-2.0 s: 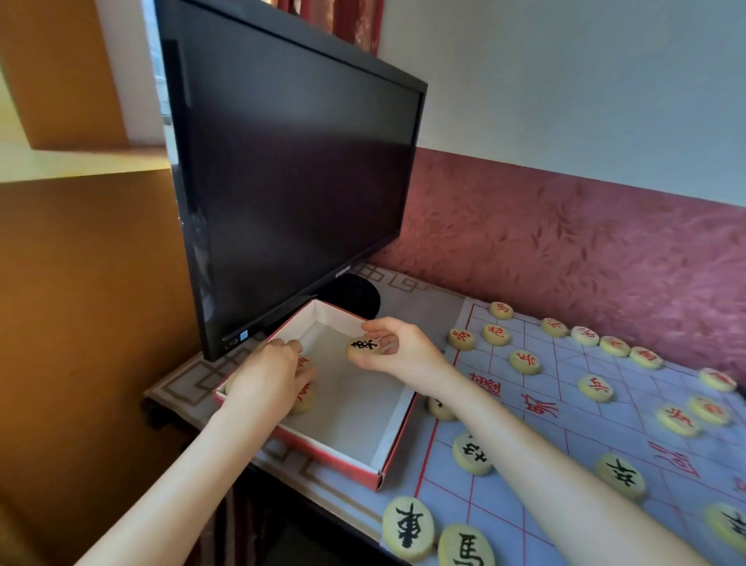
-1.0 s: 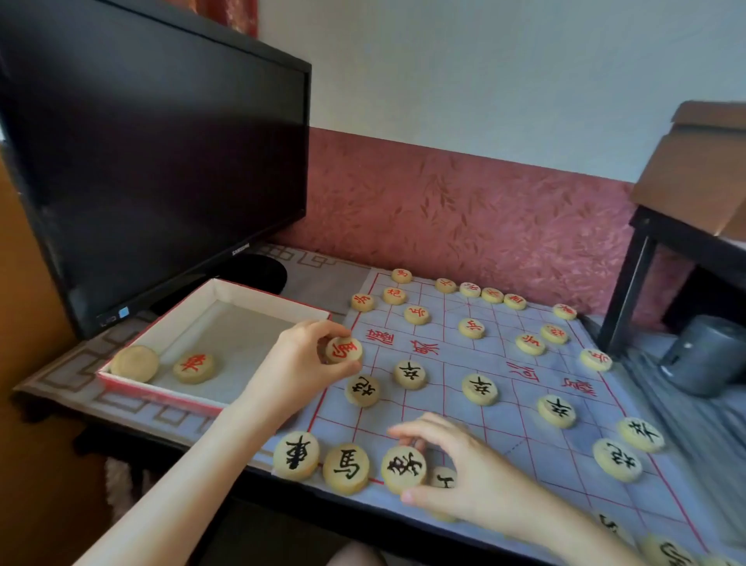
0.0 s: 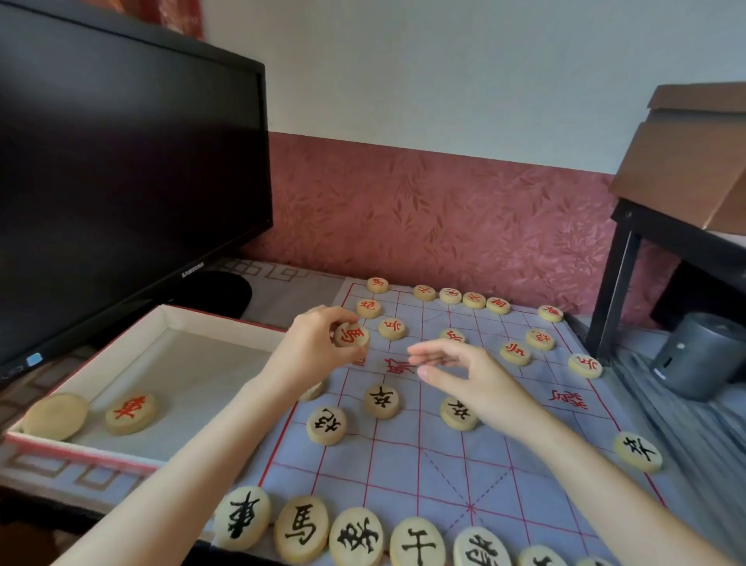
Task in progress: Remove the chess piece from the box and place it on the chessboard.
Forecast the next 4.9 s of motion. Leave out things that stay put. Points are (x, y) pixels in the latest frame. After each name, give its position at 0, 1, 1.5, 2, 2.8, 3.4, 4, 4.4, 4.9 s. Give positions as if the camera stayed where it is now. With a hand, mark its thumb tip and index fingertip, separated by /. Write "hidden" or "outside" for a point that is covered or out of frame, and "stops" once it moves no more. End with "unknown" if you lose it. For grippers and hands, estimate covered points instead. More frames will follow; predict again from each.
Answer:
red horse chess piece: (351, 336) (527, 300) (525, 309) (514, 306) stops
red chariot chess piece: (131, 412) hidden hidden hidden hidden (124, 412) (185, 397) (184, 399) (204, 370)
red elephant chess piece: (56, 417) hidden hidden hidden hidden hidden (92, 421) (123, 415) (145, 390)
left hand: (368, 347)/(360, 315) (538, 303)/(527, 286) (532, 309)/(524, 295) (480, 283)/(479, 279) (139, 388)/(158, 352) (70, 416)/(79, 386) (110, 423)/(111, 383) (143, 430)/(131, 388) (168, 398)/(156, 362)
right hand: (417, 368)/(405, 352) (560, 322)/(552, 308) (564, 328)/(556, 312) (529, 314)/(526, 300) (263, 362)/(257, 334) (130, 423)/(124, 378) (178, 414)/(185, 375) (172, 417)/(182, 369) (187, 390)/(200, 346)

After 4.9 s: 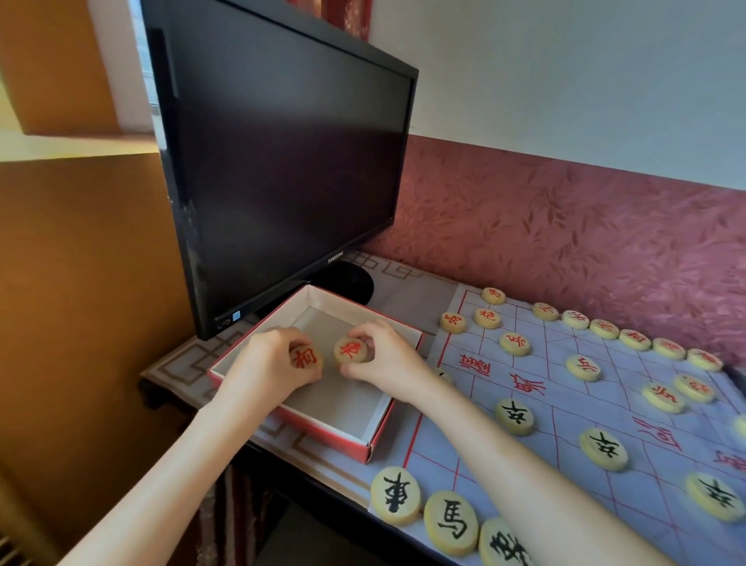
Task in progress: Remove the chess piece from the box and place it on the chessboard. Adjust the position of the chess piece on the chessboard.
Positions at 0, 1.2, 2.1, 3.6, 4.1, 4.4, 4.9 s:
red chariot chess piece: (351, 350) (471, 280) hidden (469, 289) stops
red elephant chess piece: (305, 358) (453, 285) (516, 290) (517, 304) stops
left hand: (323, 369)/(313, 335) (463, 292)/(457, 272) (526, 301)/(522, 283) (512, 307)/(518, 300) (437, 412)/(452, 398) (401, 499)/(424, 458) (405, 527)/(434, 482)
right hand: (338, 366)/(347, 328) (464, 286)/(470, 271) (559, 289)/(552, 282) (539, 327)/(525, 311) (504, 441)/(489, 413) (461, 518)/(454, 458) (441, 540)/(437, 469)

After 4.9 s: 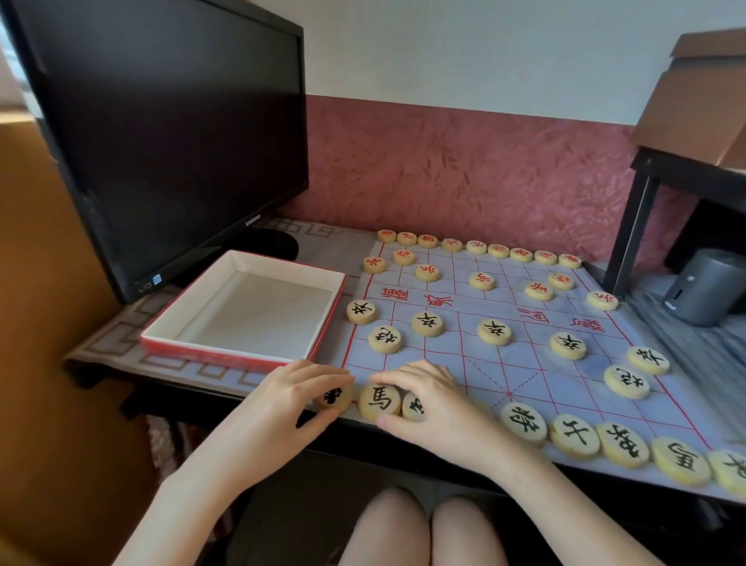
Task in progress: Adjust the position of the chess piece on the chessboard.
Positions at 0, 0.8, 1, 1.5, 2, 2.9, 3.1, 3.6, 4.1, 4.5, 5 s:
left hand: (342, 408)/(361, 373) (364, 407)/(341, 371) (342, 406)/(344, 364) (361, 413)/(338, 374) (343, 411)/(336, 371) (348, 415)/(334, 384) (347, 416)/(334, 384) (350, 416)/(334, 382) (365, 410)/(356, 373) (447, 424)/(435, 383) (452, 428)/(448, 381)
right hand: (372, 411)/(365, 365) (366, 409)/(364, 367) (369, 411)/(366, 361) (368, 411)/(365, 365) (364, 409)/(364, 367) (365, 412)/(364, 363) (365, 417)/(365, 364) (364, 415)/(363, 369) (431, 421)/(425, 374) (473, 433)/(459, 384) (458, 442)/(454, 388)

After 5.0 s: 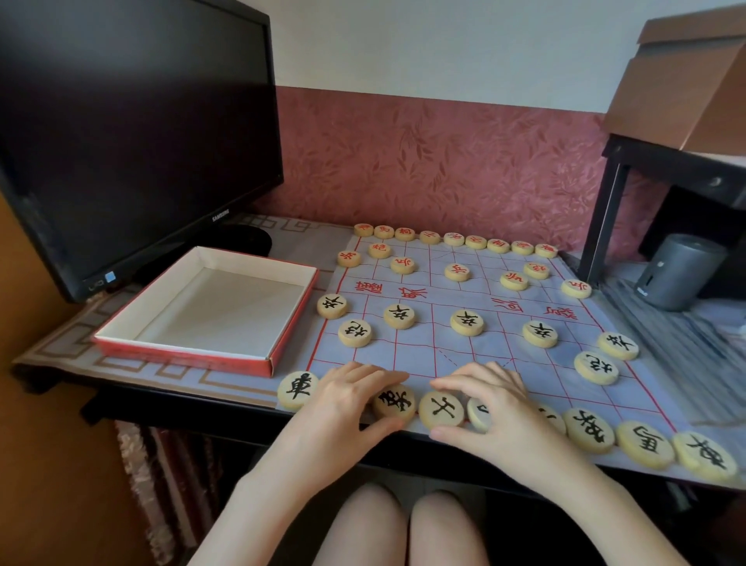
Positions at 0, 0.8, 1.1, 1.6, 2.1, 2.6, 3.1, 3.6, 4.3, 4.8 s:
black general chess piece: (479, 413) (479, 413) (479, 413) (479, 413) (479, 413) (479, 413) (479, 413) (498, 416) stops
black advisor chess piece: (550, 420) (550, 420) (550, 420) (550, 420) (550, 420) (550, 420) (550, 420) (539, 423) stops
left hand: (414, 419)/(414, 373) (417, 418)/(423, 366) (418, 424)/(419, 364) (409, 419)/(413, 373) (408, 424)/(408, 374) (409, 426)/(409, 373) (481, 419)/(487, 381) (492, 420)/(515, 388) (509, 423)/(523, 379) (517, 433)/(511, 379)
right hand: (421, 434)/(420, 380) (426, 429)/(426, 390) (428, 440)/(421, 371) (417, 432)/(422, 388) (429, 437)/(419, 382) (433, 436)/(418, 379) (518, 426)/(512, 381) (549, 436)/(525, 399) (548, 442)/(525, 396) (528, 450)/(520, 405)

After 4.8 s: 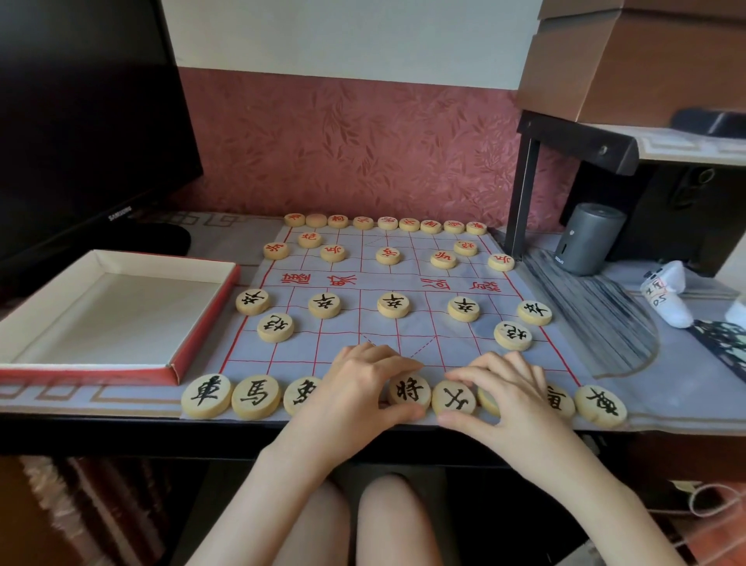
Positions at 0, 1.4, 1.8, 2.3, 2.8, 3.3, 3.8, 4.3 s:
black elephant chess piece: (490, 399) (490, 399) (490, 399) (490, 399) (490, 399) (506, 396) stops
left hand: (431, 408)/(427, 356) (423, 416)/(425, 367) (420, 415)/(425, 366) (424, 417)/(426, 369) (499, 397)/(503, 361) (513, 404)/(522, 377) (536, 417)/(522, 368) (532, 417)/(522, 368)
right hand: (434, 424)/(437, 380) (440, 425)/(442, 381) (444, 425)/(442, 378) (443, 428)/(440, 376) (548, 411)/(544, 371) (550, 418)/(538, 379) (541, 420)/(538, 371) (542, 426)/(530, 376)

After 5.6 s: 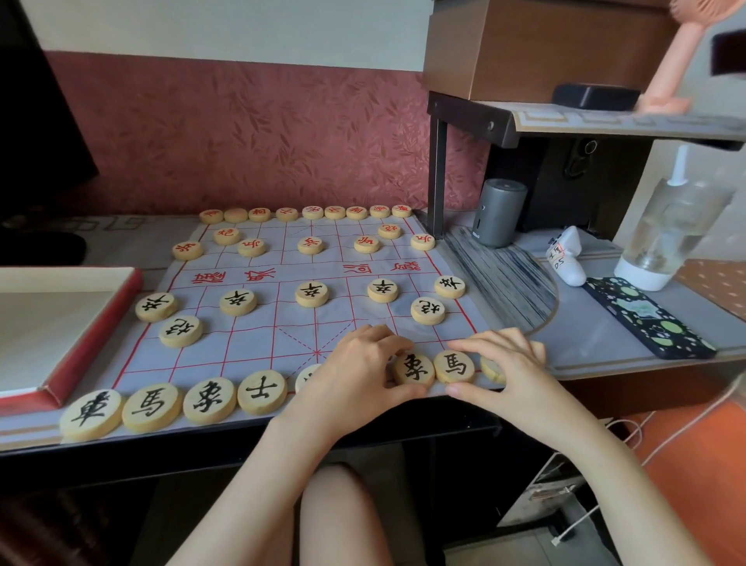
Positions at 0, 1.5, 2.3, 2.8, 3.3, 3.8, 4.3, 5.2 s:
left hand: (433, 388)/(419, 341) (451, 390)/(464, 365) (448, 391)/(466, 367) (448, 391)/(466, 368) (450, 394)/(467, 365) (437, 367)/(449, 336) (442, 388)/(431, 339) (451, 313)/(437, 282)
right hand: (443, 393)/(436, 343) (496, 380)/(485, 338) (487, 383)/(485, 341) (495, 384)/(489, 347) (494, 382)/(491, 346) (455, 387)/(455, 336) (448, 387)/(443, 343) (444, 289)/(434, 267)

